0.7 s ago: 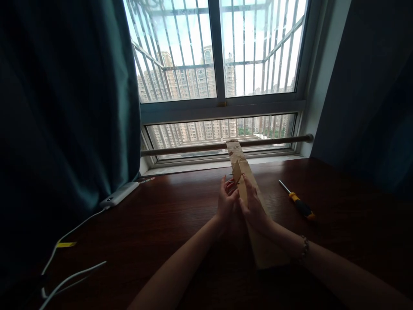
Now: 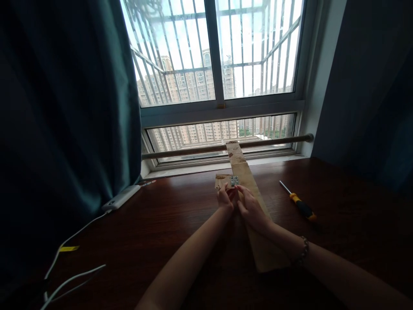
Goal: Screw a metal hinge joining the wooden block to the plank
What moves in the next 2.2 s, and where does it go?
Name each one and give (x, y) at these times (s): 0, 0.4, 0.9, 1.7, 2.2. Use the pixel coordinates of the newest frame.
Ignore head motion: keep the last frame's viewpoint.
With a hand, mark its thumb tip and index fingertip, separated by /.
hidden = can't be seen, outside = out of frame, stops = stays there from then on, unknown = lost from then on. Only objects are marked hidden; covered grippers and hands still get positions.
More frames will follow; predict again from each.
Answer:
left hand: (227, 183)/(228, 186) (228, 186)/(232, 188) (234, 186)/(238, 188) (254, 198)/(243, 186) (279, 224)/(280, 200)
right hand: (240, 201)/(235, 187) (241, 201)/(236, 188) (242, 198)/(238, 191) (256, 176)/(260, 189) (294, 202)/(297, 196)

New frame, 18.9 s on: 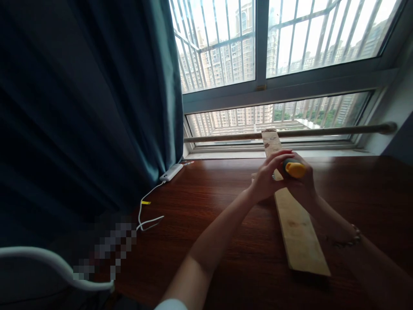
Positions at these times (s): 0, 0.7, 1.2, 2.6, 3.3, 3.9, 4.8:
yellow and black screwdriver: (292, 168) (223, 151) (225, 151) (240, 170) (240, 169) (248, 157) (304, 140)
left hand: (299, 186)/(295, 156) (227, 139)/(224, 147) (232, 140)/(226, 149) (250, 172)/(248, 168) (252, 170)/(249, 168) (255, 148)/(253, 153) (243, 166)/(246, 169)

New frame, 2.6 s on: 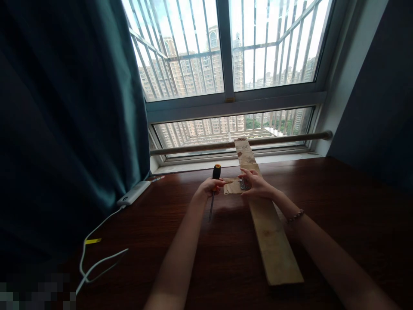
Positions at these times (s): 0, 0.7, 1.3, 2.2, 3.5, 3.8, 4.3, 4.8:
yellow and black screwdriver: (215, 183) (215, 182) (220, 170) (269, 151) (261, 158) (261, 157) (260, 158) (256, 160)
left hand: (225, 184)/(223, 180) (227, 183)/(224, 180) (225, 162)/(225, 166) (218, 178)/(222, 181) (237, 190)/(237, 188) stops
right hand: (243, 196)/(239, 169) (242, 195)/(240, 175) (235, 189)/(233, 175) (255, 154)/(257, 151) (252, 164)/(256, 163) (252, 163)/(255, 163) (251, 164)/(255, 165) (248, 165)/(252, 164)

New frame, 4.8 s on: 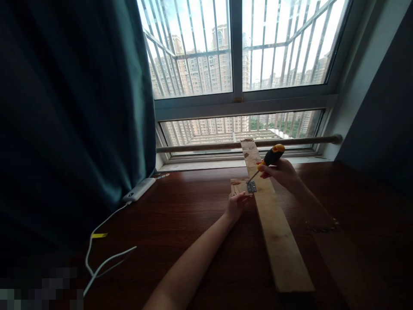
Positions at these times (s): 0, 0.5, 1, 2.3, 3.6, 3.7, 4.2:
yellow and black screwdriver: (267, 162) (267, 164) (270, 163) (277, 161) (281, 199) (280, 198) (279, 165)
right hand: (258, 166)/(261, 166) (258, 166)/(263, 164) (260, 164)/(270, 165) (269, 159)/(275, 166) (271, 191)/(276, 188) (272, 187)/(277, 186) (271, 161)/(279, 171)

